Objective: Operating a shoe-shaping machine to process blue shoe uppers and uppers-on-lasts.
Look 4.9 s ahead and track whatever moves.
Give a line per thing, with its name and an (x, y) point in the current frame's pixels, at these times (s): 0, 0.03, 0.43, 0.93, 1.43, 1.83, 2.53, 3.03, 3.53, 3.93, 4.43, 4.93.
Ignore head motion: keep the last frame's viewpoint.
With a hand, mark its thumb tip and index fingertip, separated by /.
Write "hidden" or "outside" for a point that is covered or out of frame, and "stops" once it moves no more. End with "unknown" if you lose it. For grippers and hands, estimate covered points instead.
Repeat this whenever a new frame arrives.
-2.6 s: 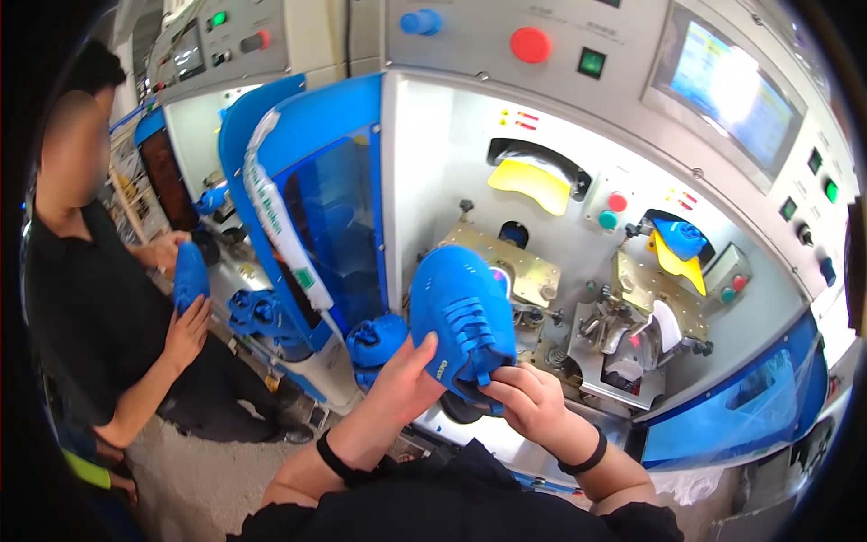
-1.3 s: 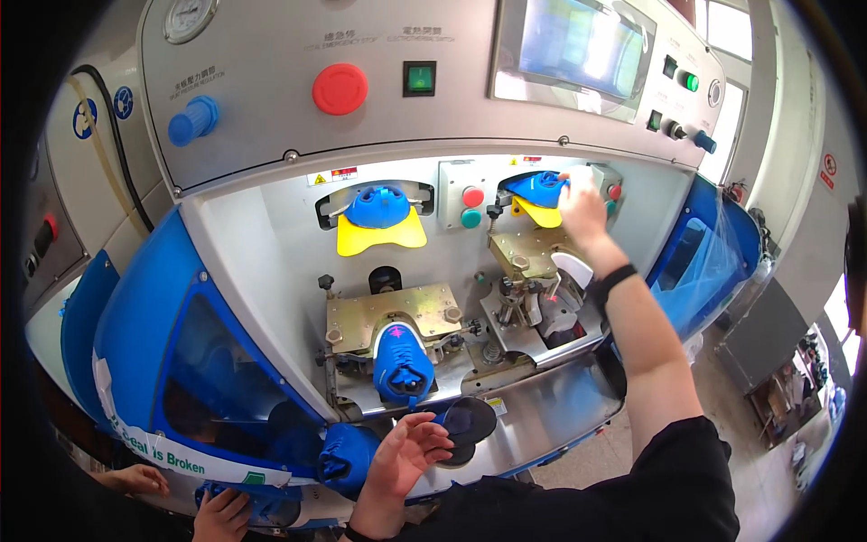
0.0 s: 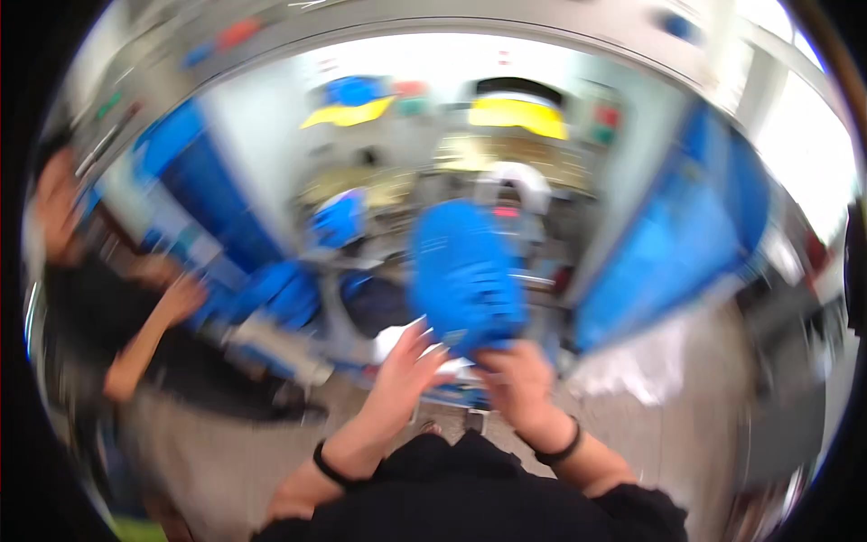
blue laced shoe upper: (465, 278) (454, 279) (521, 253) (517, 222) (522, 222) (524, 223) (525, 229) (522, 232) (519, 240) stops
blue laced shoe upper: (378, 301) (378, 301) (378, 301) (378, 301) (378, 301) (378, 301) (378, 301) (378, 301) (378, 301) (393, 297) (386, 283) (434, 224)
left hand: (429, 337)/(438, 311) (443, 347)/(451, 325) (507, 308)/(508, 295) (510, 270)/(517, 279) (505, 263)/(514, 274) (506, 263)/(514, 275) (505, 261)/(512, 274) (498, 267)/(507, 279) (376, 347)/(385, 353) (361, 328)/(371, 335) (357, 292)/(390, 316) (391, 231)/(428, 240)
right hand: (484, 372)/(487, 353) (470, 374)/(470, 354) (513, 327)/(520, 309) (506, 254)/(515, 240) (509, 246)/(514, 236) (509, 245)/(517, 234) (508, 245)/(515, 234) (502, 250)/(511, 235) (490, 265)/(488, 246) (372, 297)/(372, 292) (405, 314)/(421, 311) (440, 306)/(436, 281)

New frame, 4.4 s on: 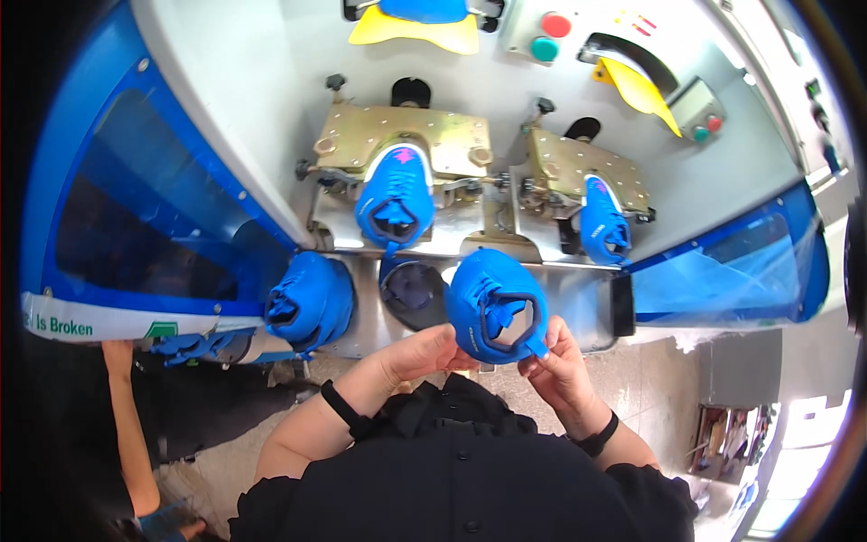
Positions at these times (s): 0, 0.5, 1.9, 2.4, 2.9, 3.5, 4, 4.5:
blue laced shoe upper: (496, 306) (566, 237) (648, 77) stops
left hand: (450, 323)/(488, 335) (529, 255)/(555, 251) (439, 299)/(465, 292) (354, 316)/(370, 315) (389, 229)/(396, 224) (389, 221)/(398, 230) (386, 225)/(372, 223) (415, 241)/(388, 229)
right hand: (541, 346)/(551, 336) (581, 331)/(595, 316) (676, 181)/(672, 180) (469, 265)/(460, 253) (404, 267)/(405, 227) (459, 353)/(437, 337) (447, 361)/(433, 341) (443, 356)/(429, 342)

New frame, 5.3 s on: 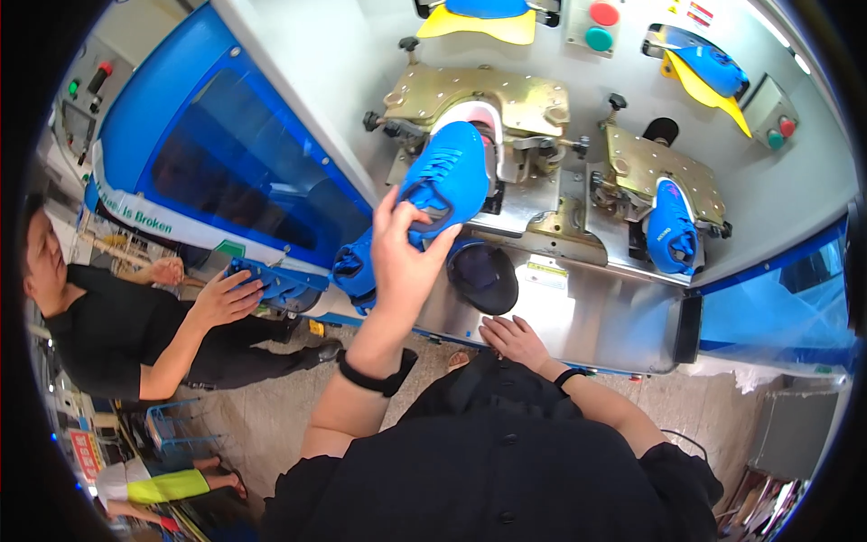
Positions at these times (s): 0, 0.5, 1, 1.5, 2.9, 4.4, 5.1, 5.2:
blue laced shoe upper: (485, 7) (485, 7) (485, 7) outside (473, 171) (468, 177) stops
blue laced shoe upper: (446, 179) (370, 253) hidden hidden hidden hidden hidden hidden
blue laced shoe upper: (482, 275) (482, 275) (482, 275) (482, 275) (482, 275) (482, 275) (491, 293) (492, 293)
left hand: (450, 230)/(423, 225) (371, 280)/(335, 259) (399, 263)/(387, 255) (446, 239)/(442, 239) (449, 198)/(468, 202) (428, 211)/(452, 220) (460, 307)/(486, 280) (461, 306)/(488, 281)
right hand: (495, 344)/(485, 327) (501, 349)/(491, 324) (600, 19)/(619, 14) (511, 4)/outside (448, 195)/(451, 171) (513, 249)/(502, 228) (521, 318)/(508, 306) (522, 318)/(509, 306)

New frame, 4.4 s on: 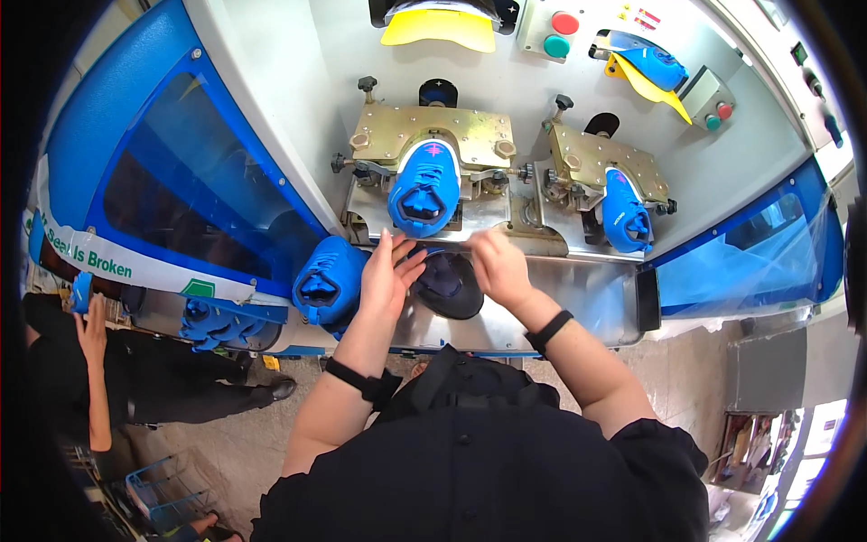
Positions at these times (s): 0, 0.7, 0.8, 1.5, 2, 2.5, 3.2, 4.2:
blue laced shoe upper: (448, 283) (452, 303) (453, 302) (450, 212) (449, 20) (441, 9) stops
left hand: (382, 229)/(405, 235) (423, 321)/(445, 291) (423, 321)/(447, 291) (433, 256)/(433, 216) (400, 243)/(403, 202) (373, 275)/(389, 253) (473, 273)/(485, 272) (476, 300)/(483, 299)
right hand: (473, 255)/(461, 236) (485, 321)/(469, 312) (485, 320)/(470, 312) (532, 238)/(547, 214) (464, 49)/(469, 28) (517, 78)/(529, 57) (610, 248)/(627, 237) (596, 258)/(612, 258)

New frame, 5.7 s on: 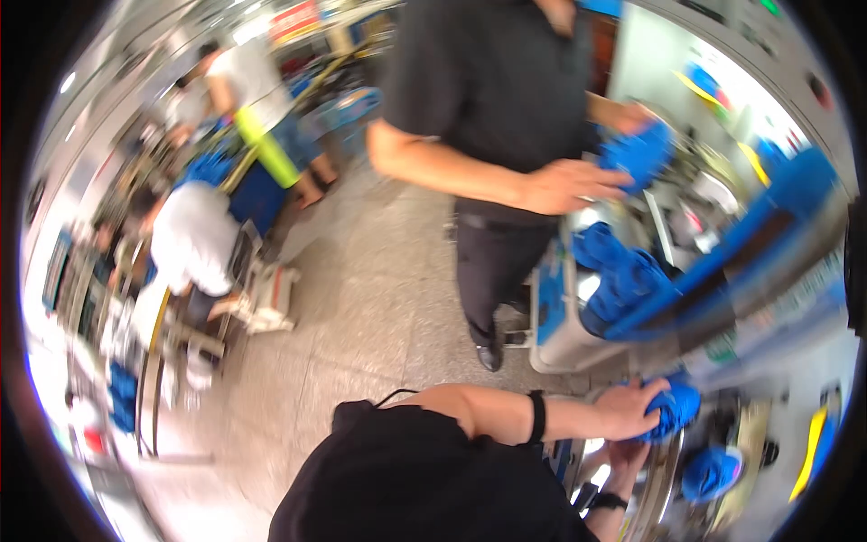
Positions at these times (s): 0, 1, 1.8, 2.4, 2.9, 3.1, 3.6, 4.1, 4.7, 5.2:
short stack of blue shoe uppers: (664, 408) (255, 423) (168, 411) (137, 374) (124, 329) (91, 328) (121, 343) stops
left hand: (653, 417)/(662, 383) (214, 460)/(216, 440) (162, 437)/(151, 415) (129, 386)/(126, 379) (127, 373)/(131, 372) (126, 381)/(128, 382) (130, 397)/(133, 401) (130, 400)/(134, 405) stops
right hand: (651, 423)/(637, 406) (269, 414)/(270, 398) (167, 396)/(173, 395) (135, 367)/(140, 367) (117, 324)/(121, 321) (92, 332)/(88, 322) (122, 347)/(117, 345) (112, 358)/(104, 351) (119, 392)/(123, 384) (119, 387)/(120, 379)

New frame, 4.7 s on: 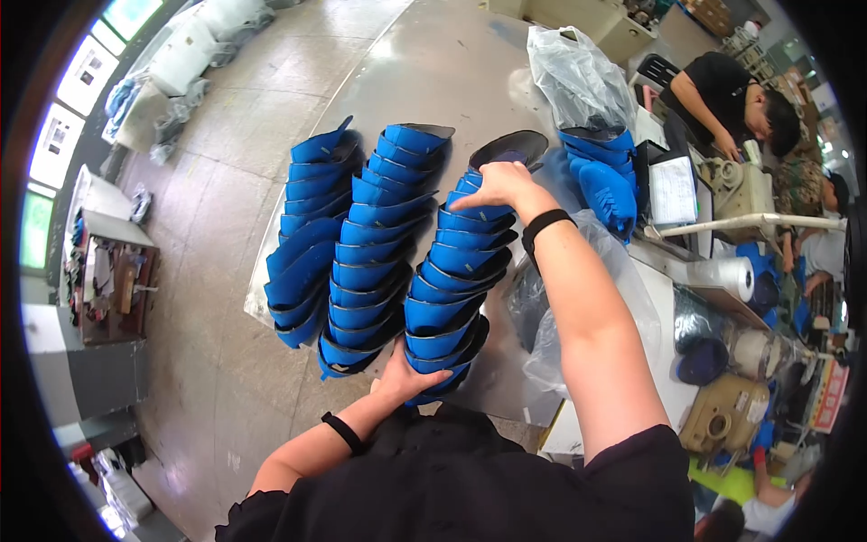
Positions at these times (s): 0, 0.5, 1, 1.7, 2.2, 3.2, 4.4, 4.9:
long stack of blue shoe uppers: (461, 271) (463, 299) outside outside outside outside outside outside
left hand: (447, 374)/(411, 330) (433, 384)/(418, 337) (436, 501)/(471, 458) outside outside outside outside outside
right hand: (454, 210)/(484, 181) (471, 265)/(500, 231) outside outside outside outside outside outside

